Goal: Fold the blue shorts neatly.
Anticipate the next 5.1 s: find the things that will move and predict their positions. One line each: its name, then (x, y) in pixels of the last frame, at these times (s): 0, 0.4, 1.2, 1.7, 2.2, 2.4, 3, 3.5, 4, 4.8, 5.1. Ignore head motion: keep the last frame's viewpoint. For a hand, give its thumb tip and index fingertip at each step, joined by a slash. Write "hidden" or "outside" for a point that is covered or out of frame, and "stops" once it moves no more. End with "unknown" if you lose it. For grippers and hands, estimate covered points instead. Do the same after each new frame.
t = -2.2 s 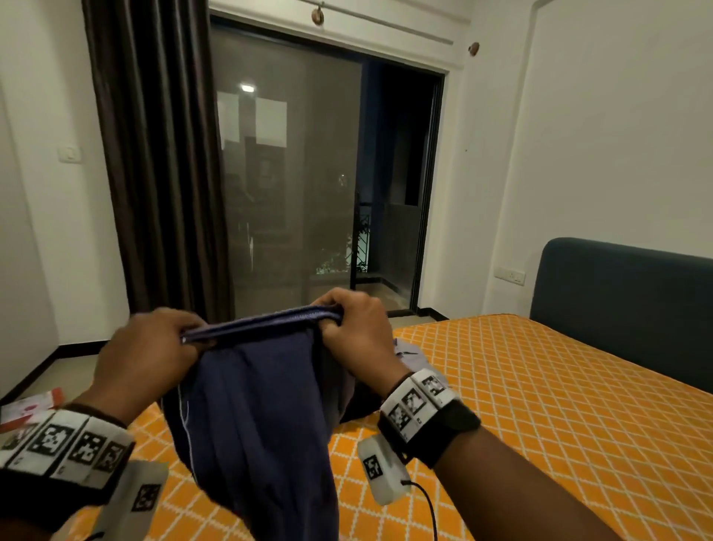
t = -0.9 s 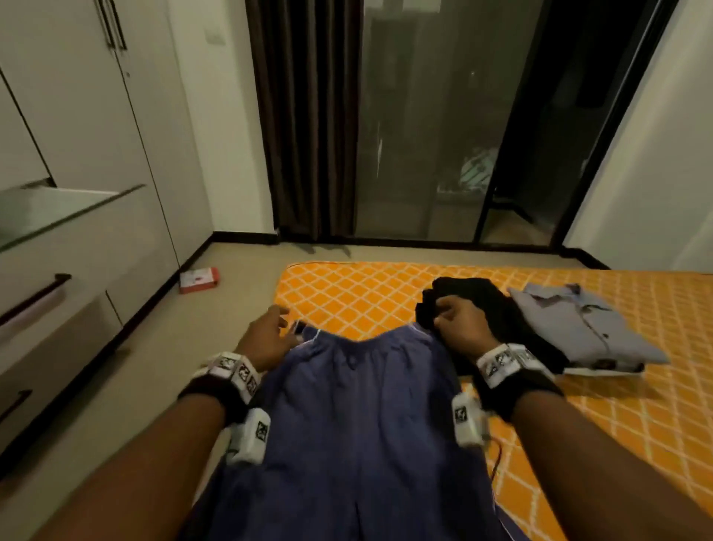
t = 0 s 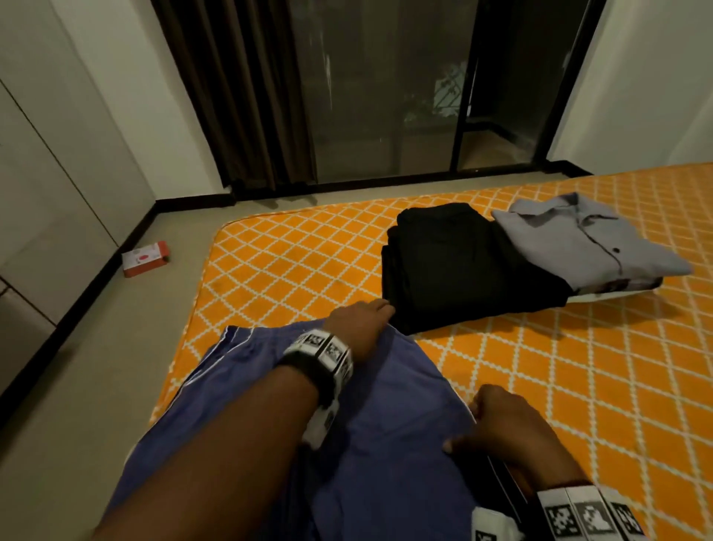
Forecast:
blue shorts with white piping: (345, 446) (353, 456) (402, 406) (338, 400) (321, 403) (318, 428) (291, 502) (307, 489) (304, 509) (302, 506) (316, 490)
left hand: (370, 335)/(390, 309) (389, 324)/(398, 323) (393, 264)/(398, 259) (343, 268)/(367, 255) (311, 365)/(288, 327) (283, 471)/(247, 430) outside outside outside outside outside/(210, 510)
right hand: (440, 448)/(475, 417) (457, 439)/(474, 422) unknown

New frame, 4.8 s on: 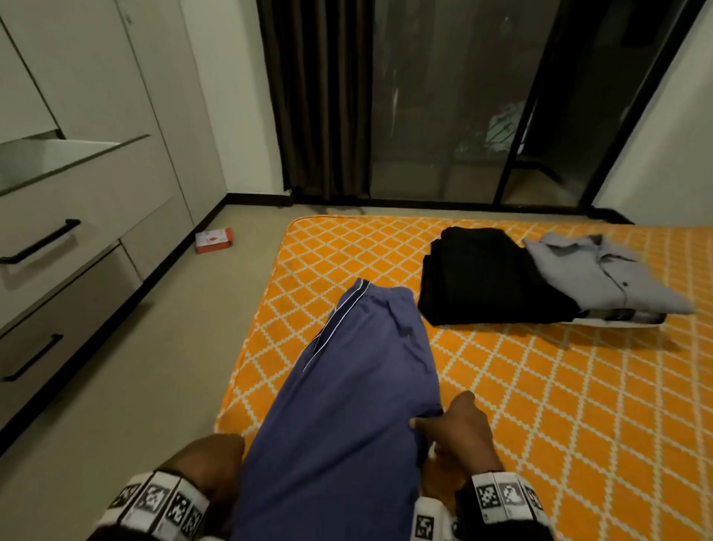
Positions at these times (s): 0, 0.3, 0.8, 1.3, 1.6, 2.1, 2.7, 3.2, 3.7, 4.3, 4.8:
blue shorts with white piping: (351, 413) (361, 406) (357, 412) (359, 402) (361, 358) (375, 353) (377, 357) (366, 359) (371, 363) (371, 388) (359, 385)
left hand: (246, 459)/(235, 462) (292, 442)/(291, 400) (417, 517)/(423, 482) (412, 494)/(416, 465) (413, 419)/(418, 384) (366, 369)/(354, 311) (403, 321)/(406, 293) (351, 358)/(356, 312) (368, 327)/(364, 277) (372, 321)/(383, 293) (370, 307)/(377, 276)
right hand: (413, 420)/(448, 412) (437, 451)/(448, 429) (422, 420)/(449, 404) (439, 429)/(462, 402) (416, 371)/(408, 348) (384, 361)/(421, 333) (373, 371)/(407, 368) (376, 369)/(417, 336) (405, 375)/(435, 352) (412, 385)/(439, 366) (406, 392)/(437, 375)

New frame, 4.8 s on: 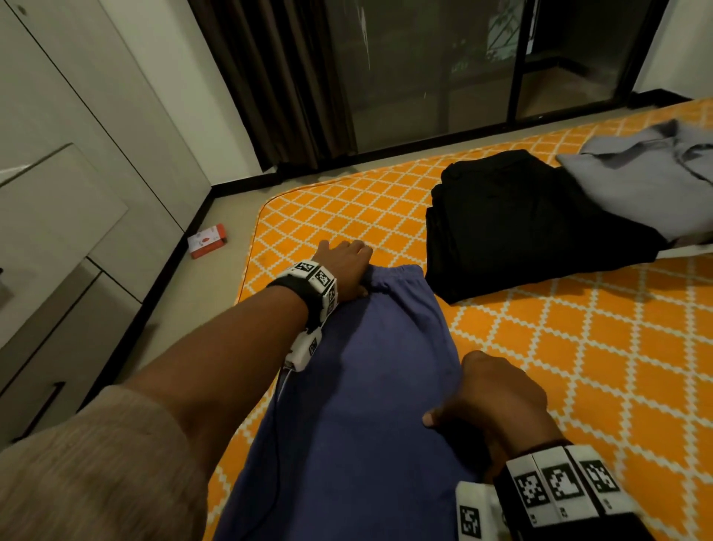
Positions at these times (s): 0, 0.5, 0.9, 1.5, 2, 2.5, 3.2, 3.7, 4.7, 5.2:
blue shorts with white piping: (362, 407) (376, 439) (352, 473) (340, 467) (327, 452) (343, 467) (348, 491) (349, 484) outside outside
left hand: (364, 294)/(366, 252) (447, 392)/(465, 384) (423, 383)/(429, 383) (417, 409)/(391, 377) (366, 500)/(373, 516) outside outside/(272, 537) outside outside outside
right hand: (422, 417)/(463, 381) (422, 484)/(451, 432) (432, 490)/(455, 441) outside/(384, 500) outside/(448, 519) (423, 470)/(459, 441) (406, 535)/(409, 520) outside outside outside

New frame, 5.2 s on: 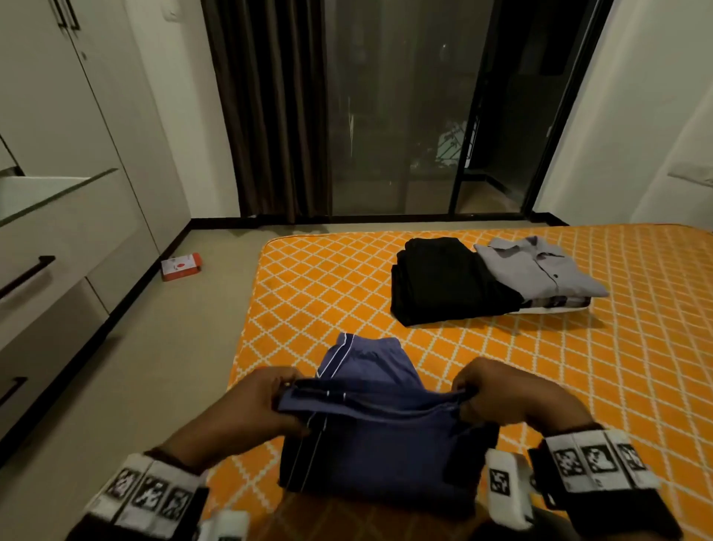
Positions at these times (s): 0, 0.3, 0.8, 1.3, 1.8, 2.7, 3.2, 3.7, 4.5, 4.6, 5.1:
blue shorts with white piping: (379, 429) (369, 399) (369, 404) (366, 404) (366, 405) (369, 394) (369, 304) (367, 392) (359, 389) (361, 400) (365, 385)
left hand: (298, 435)/(304, 406) (317, 343)/(324, 343) (329, 347)/(312, 340) (378, 398)/(362, 349) (346, 389)/(303, 342) (336, 380)/(333, 384) (330, 317)/(323, 301) (338, 394)/(338, 391) (325, 395)/(320, 384) (320, 404)/(320, 391) (314, 374)/(315, 363)
right hand: (468, 415)/(465, 418) (420, 345)/(421, 345) (420, 340)/(432, 344) (363, 383)/(362, 350) (388, 362)/(421, 358) (399, 376)/(400, 374) (412, 304)/(408, 297) (399, 384)/(398, 386) (389, 404)/(417, 395) (395, 413)/(413, 401) (398, 378)/(397, 364)

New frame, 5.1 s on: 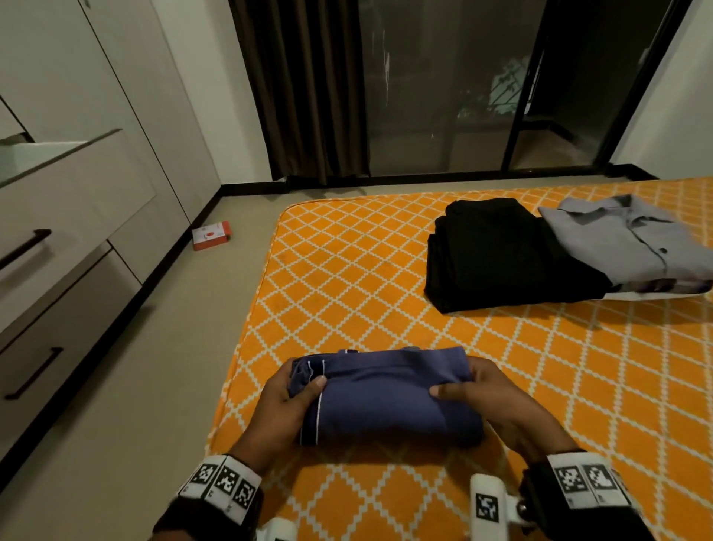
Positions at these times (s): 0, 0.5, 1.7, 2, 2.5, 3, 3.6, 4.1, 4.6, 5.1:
blue shorts with white piping: (384, 396) (380, 405) (379, 416) (376, 413) (376, 340) (377, 386) (387, 388) (381, 387) (417, 341) (496, 214)
left hand: (320, 379)/(322, 363) (319, 359)/(301, 338) (386, 471)/(359, 374) (345, 394)/(332, 355) (318, 368)/(313, 350) (351, 385)/(351, 374) (355, 404)/(326, 351) (333, 397)/(323, 394) (375, 346)/(360, 337) (456, 217)/(447, 218)
right hand: (429, 390)/(427, 370) (456, 393)/(471, 378) (384, 402)/(419, 354) (397, 409)/(416, 369) (440, 355)/(437, 338) (404, 368)/(405, 353) (428, 366)/(475, 348) (419, 384)/(439, 378) (486, 363)/(479, 352) (547, 209)/(552, 209)

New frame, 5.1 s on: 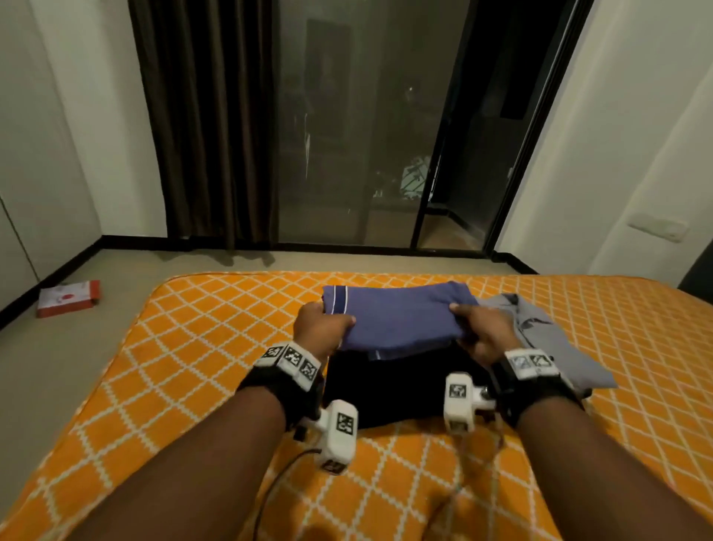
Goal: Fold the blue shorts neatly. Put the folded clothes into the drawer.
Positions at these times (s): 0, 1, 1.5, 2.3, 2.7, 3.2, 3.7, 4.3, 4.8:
blue shorts with white piping: (399, 318) (401, 366) stops
left hand: (357, 319)/(347, 318) (343, 427)/(326, 399) outside unknown
right hand: (449, 311)/(453, 311) (429, 419)/(439, 382) (594, 527)/outside unknown

